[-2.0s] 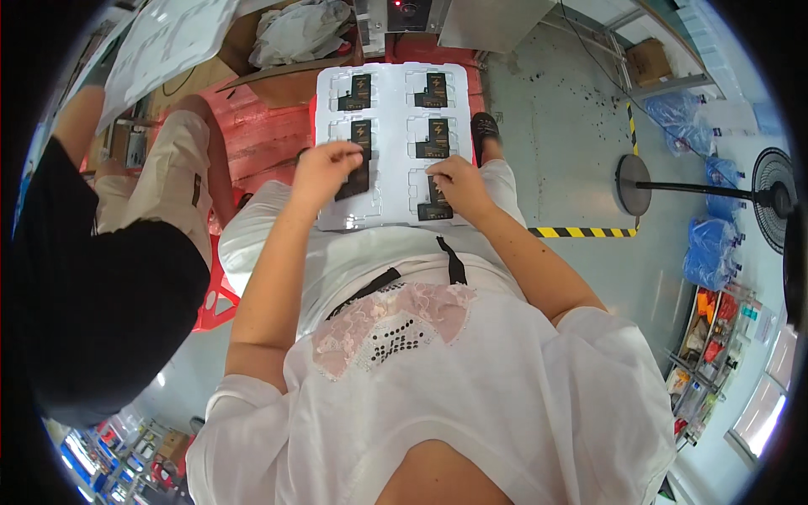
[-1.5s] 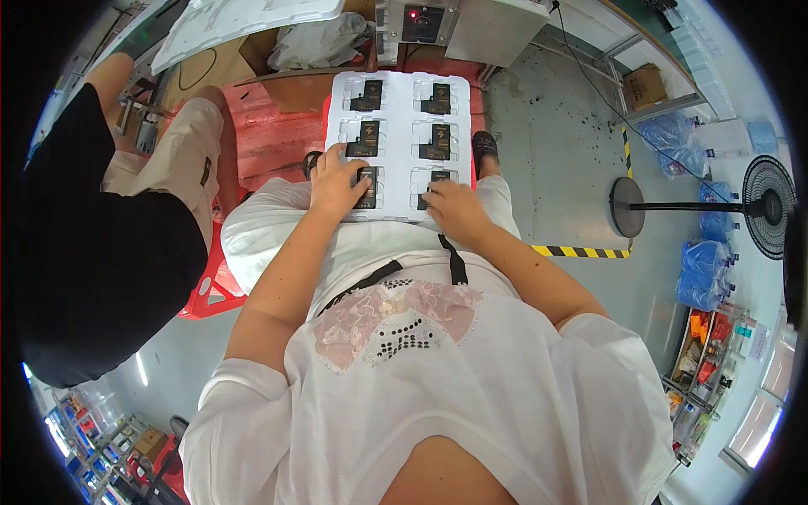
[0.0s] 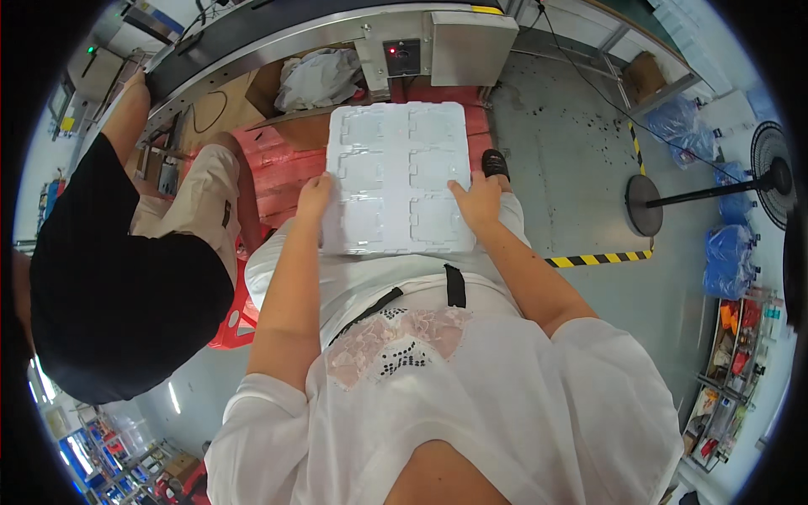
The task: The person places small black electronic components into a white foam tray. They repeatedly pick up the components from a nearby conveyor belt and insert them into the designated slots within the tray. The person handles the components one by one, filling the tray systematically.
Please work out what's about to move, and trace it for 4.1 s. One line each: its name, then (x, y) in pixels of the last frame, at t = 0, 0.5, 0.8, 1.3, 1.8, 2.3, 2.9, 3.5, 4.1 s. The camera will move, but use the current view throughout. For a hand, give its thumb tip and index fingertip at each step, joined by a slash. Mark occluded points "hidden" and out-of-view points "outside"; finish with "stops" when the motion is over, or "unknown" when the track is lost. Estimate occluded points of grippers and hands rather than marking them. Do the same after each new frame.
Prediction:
black L-shaped battery: hidden hidden outside outside (399, 88) (434, 136) (433, 132) (430, 124) (430, 124)
black L-shaped battery: hidden hidden (241, 10) (278, 41) (321, 81) (365, 127) (372, 138) (375, 131) (367, 138)
black L-shaped battery: hidden hidden (187, 41) (187, 41) (187, 41) (187, 41) outside outside hidden
left hand: (328, 177)/(323, 181) (339, 203)/(333, 201) (313, 168)/(308, 160) outside outside (370, 100)/(369, 104) (369, 151)/(337, 128) (387, 146)/(357, 144) (365, 151)/(344, 144)
right hand: (446, 184)/(470, 179) (450, 189)/(474, 181) (453, 136)/(469, 138) outside (411, 69)/(398, 59) (440, 130)/(437, 117) (435, 165)/(431, 143) outside outside

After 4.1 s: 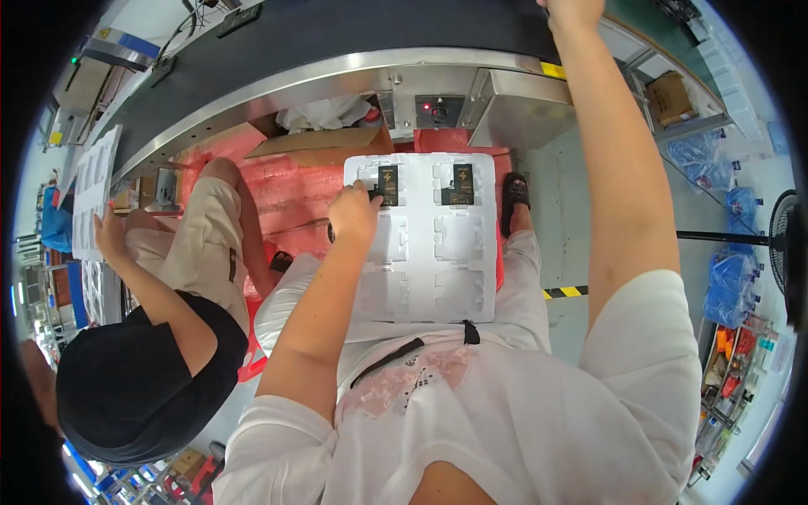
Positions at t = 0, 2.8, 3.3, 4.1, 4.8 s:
white six-slot tray: (93, 193) (93, 193) (93, 193) (437, 139) (421, 229)
black L-shaped battery: (240, 20) (460, 294) (466, 276) (452, 345) hidden
black L-shaped battery: (162, 72) hidden (391, 287) (383, 342) hidden
left hand: (383, 200)/(360, 190) (409, 51)/(393, 45) (392, 272)/(395, 257) (348, 258)/(338, 229) (350, 232)/(346, 235)
right hand: outside (466, 289)/(462, 277) (472, 305)/(465, 280) (413, 279)/(412, 221) (478, 239)/(496, 231)

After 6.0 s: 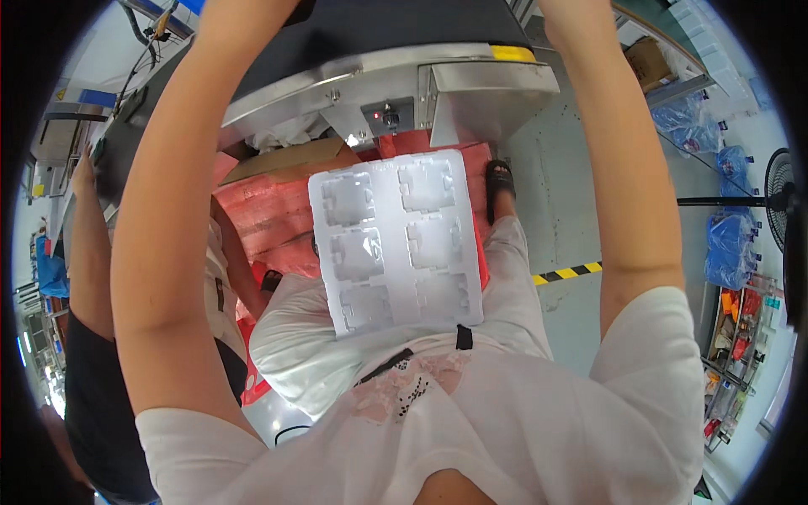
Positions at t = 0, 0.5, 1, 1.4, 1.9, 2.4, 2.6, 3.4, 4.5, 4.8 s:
black L-shaped battery: (382, 76) (432, 184) stops
black L-shaped battery: (300, 11) (330, 177) (357, 196) stops
black L-shaped battery: (152, 86) (152, 86) (244, 15) outside outside (442, 240) stops
black L-shaped battery: (106, 114) (106, 114) (106, 114) (201, 31) outside (351, 89) (354, 133) (367, 249) stops
black L-shaped battery: hidden hidden (138, 99) (138, 99) (138, 99) (138, 99) (138, 99) (138, 99) (444, 293) (446, 285)
black L-shaped battery: hidden hidden hidden hidden (116, 115) (116, 115) (116, 115) (116, 115) (321, 223) (367, 247)
left hand: outside (323, 151)/(326, 145) (357, 189)/(331, 163) (347, 211)/(305, 195) outside outside (346, 9)/outside (370, 242)/(356, 218) unknown
right hand: outside (427, 173)/(425, 156) (429, 217)/(429, 185) (436, 73)/(456, 20) outside (440, 236)/(435, 217) (434, 246)/(429, 220) outside (449, 289)/(442, 272) (450, 297)/(448, 267)

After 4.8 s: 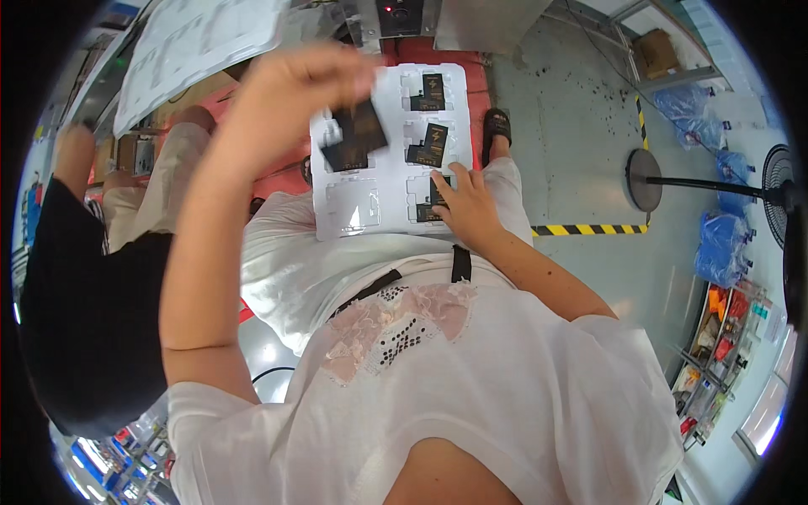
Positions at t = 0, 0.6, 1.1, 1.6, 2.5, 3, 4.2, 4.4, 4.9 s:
white six-slot tray: (196, 44) (196, 44) (196, 44) outside (373, 180) (388, 155) stops
black L-shaped battery: (356, 134) (359, 203) (361, 203) hidden hidden hidden hidden hidden hidden
black L-shaped battery: hidden hidden hidden outside outside outside (419, 93) (427, 97) (427, 90)
black L-shaped battery: hidden hidden hidden (122, 30) (122, 30) (122, 30) outside outside (350, 96)
left hand: (357, 84)/(364, 74) (366, 210)/(339, 168) (357, 221)/(307, 174) outside (273, 148)/(282, 150) (313, 137)/(302, 135) outside unknown
right hand: (438, 209)/(438, 176) (440, 216)/(434, 197) (452, 137)/(457, 127) (425, 134)/(439, 134) (460, 125)/(458, 120) outside (415, 105)/(414, 75) (423, 125)/(428, 92) (432, 104)/(426, 76)

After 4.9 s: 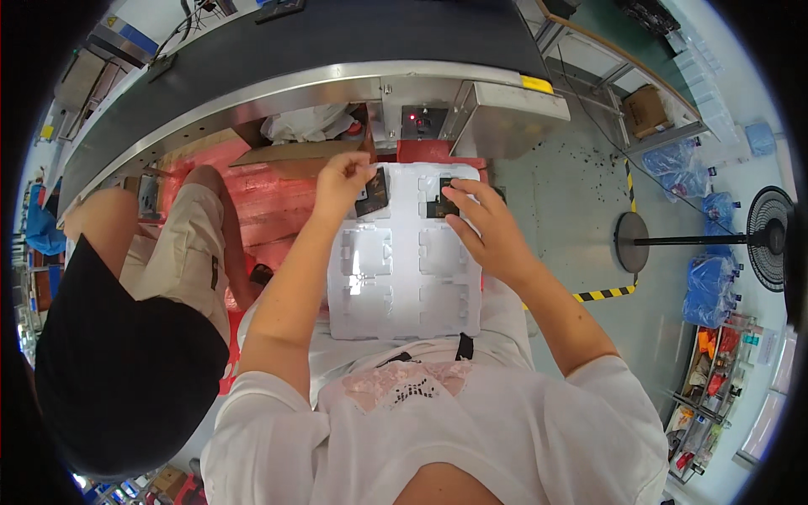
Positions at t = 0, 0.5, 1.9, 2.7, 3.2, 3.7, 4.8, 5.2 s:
black L-shaped battery: (279, 10) (497, 6) (437, 242) (443, 246) (443, 246) (443, 246) (443, 246) (441, 239)
black L-shaped battery: (162, 67) (162, 67) (368, 243) stops
black L-shaped battery: hidden (222, 21) hidden outside (517, 67) (438, 300) stops
black L-shaped battery: hidden hidden hidden (206, 36) hidden hidden (371, 300) (371, 303)
left hand: (369, 171)/(366, 157) (356, 41)/(357, 31) (368, 235)/(371, 216) (329, 197)/(328, 182) (251, 27)/(272, 13) (322, 19)/(312, 24) (371, 290)/(330, 259) (369, 245)/(326, 217)
right hand: (453, 222)/(450, 195) (493, 7)/(517, 8) (440, 266)/(440, 237) outside (548, 74)/(542, 44) (444, 302)/(437, 275) (447, 320)/(445, 297) (443, 243)/(480, 220)

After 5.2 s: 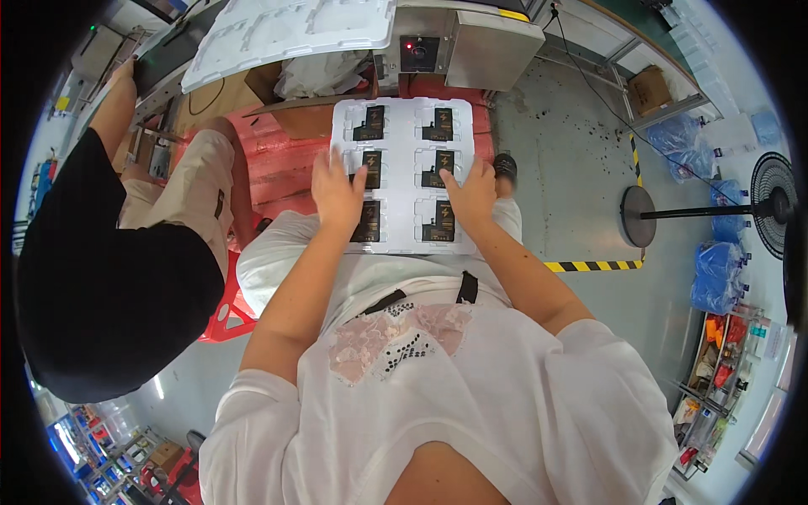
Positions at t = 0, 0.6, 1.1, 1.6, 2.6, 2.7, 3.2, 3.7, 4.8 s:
white six-slot tray: (290, 25) (290, 25) (427, 36) (352, 184) (399, 180) (397, 178) (403, 174) stops
black L-shaped battery: hidden hidden hidden hidden outside outside outside (449, 129) (442, 135)
black L-shaped battery: hidden hidden hidden hidden outside outside outside outside (372, 139)
left hand: (370, 174)/(330, 145) (377, 125)/(326, 117) (362, 29)/(376, 25) (233, 152)/(250, 144) (331, 167)/(327, 179) (316, 160)/(312, 168) outside outside (369, 147)/(323, 124)
right hand: (442, 175)/(479, 156) (440, 189)/(475, 155) (442, 235)/(474, 193) (541, 129)/(471, 135) (463, 165)/(468, 175) (482, 151)/(482, 177) outside (453, 116)/(449, 100) outside

